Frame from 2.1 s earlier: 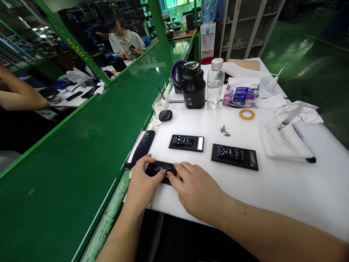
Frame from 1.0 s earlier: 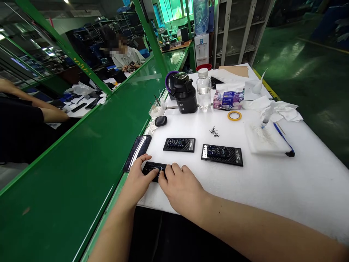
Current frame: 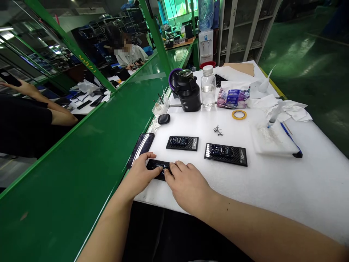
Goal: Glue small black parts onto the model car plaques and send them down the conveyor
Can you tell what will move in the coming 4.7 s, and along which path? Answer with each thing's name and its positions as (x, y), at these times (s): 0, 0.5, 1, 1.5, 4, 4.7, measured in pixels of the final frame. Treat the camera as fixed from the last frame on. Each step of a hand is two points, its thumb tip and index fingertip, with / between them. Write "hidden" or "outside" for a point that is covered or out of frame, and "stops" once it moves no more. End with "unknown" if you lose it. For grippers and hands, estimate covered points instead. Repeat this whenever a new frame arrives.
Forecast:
black model car plaque: (226, 154) (226, 154) (226, 154) (226, 154) (190, 163) (195, 155)
right hand: (172, 185)/(165, 169) (172, 184)/(164, 170) (173, 184)/(164, 170) (176, 184)/(164, 170) (195, 165)/(192, 149) (217, 131)/(221, 131)

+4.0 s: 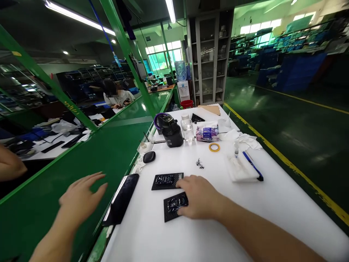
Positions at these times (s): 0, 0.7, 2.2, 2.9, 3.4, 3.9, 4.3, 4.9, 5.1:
black model car plaque: (179, 205) (184, 195) stops
tiny black part: hidden hidden (190, 167) (189, 165) (191, 169) (191, 171) (190, 173) stops
right hand: (184, 207)/(180, 189) (201, 166)/(204, 165) (190, 167)/(194, 166) (193, 168)/(191, 169) (195, 171)/(192, 173) (193, 171)/(192, 174) (194, 174)/(193, 177) (192, 173)/(193, 178) (190, 173)/(191, 176)

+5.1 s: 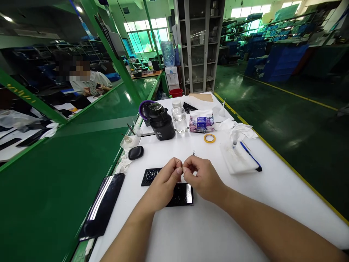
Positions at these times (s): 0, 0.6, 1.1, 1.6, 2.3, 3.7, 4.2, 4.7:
black model car plaque: (178, 195) (178, 195) (173, 195) (152, 215) stops
tiny black part: (182, 170) (182, 165) (169, 156) hidden hidden hidden hidden hidden
left hand: (183, 165)/(180, 174) (179, 164)/(181, 167) (164, 157)/(165, 158) (143, 226)/(148, 221) (146, 220)/(150, 218) (148, 211)/(142, 199) (147, 212)/(142, 198) (146, 228)/(152, 216)
right hand: (185, 170)/(186, 173) (184, 165)/(185, 169) (184, 190)/(183, 178) (164, 233)/(159, 212) (169, 233)/(156, 213) (171, 228)/(156, 216) (169, 228)/(158, 216) (169, 226)/(159, 216)

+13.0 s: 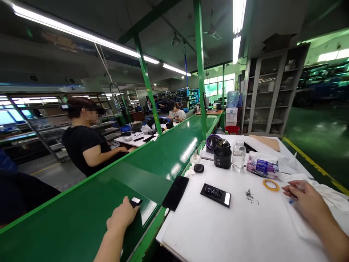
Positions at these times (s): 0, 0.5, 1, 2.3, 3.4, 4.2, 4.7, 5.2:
black model car plaque: (133, 205) (127, 212) (137, 194) (257, 180) (258, 183) (257, 183) (257, 183) (271, 215)
clear glue syringe: (297, 193) (279, 190) (299, 197) (285, 159) (279, 163) (281, 163) (281, 164) (300, 159)
left hand: (136, 206)/(128, 200) (131, 213)/(124, 206) (134, 191)/(138, 183) (255, 195)/(245, 163) (256, 196)/(246, 163) (256, 195)/(246, 164) (257, 195)/(246, 164) (262, 227)/(280, 204)
right hand: (287, 182)/(288, 182) (274, 191)/(276, 193) (297, 187)/(297, 188) (304, 146)/(288, 169) (291, 148)/(282, 172) (292, 148)/(283, 172) (291, 150)/(282, 174) (300, 156)/(296, 161)

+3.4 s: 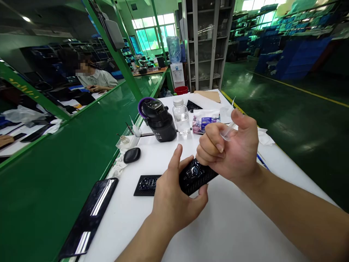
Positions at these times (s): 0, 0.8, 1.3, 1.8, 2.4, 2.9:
black model car plaque: (196, 175) (196, 174) (195, 174) (217, 208) (217, 214) (214, 213)
clear glue syringe: (224, 134) (228, 135) (227, 137) (256, 116) (247, 140) (244, 149)
left hand: (198, 183)/(179, 144) (199, 182)/(179, 145) (199, 181)/(179, 144) (209, 220)/(224, 179) (190, 171)/(192, 170) (190, 169)/(192, 173)
right hand: (243, 96)/(228, 148) (244, 96)/(229, 149) (244, 102)/(228, 153) (256, 110)/(246, 121) (226, 175)/(225, 164) (230, 227)/(202, 188)

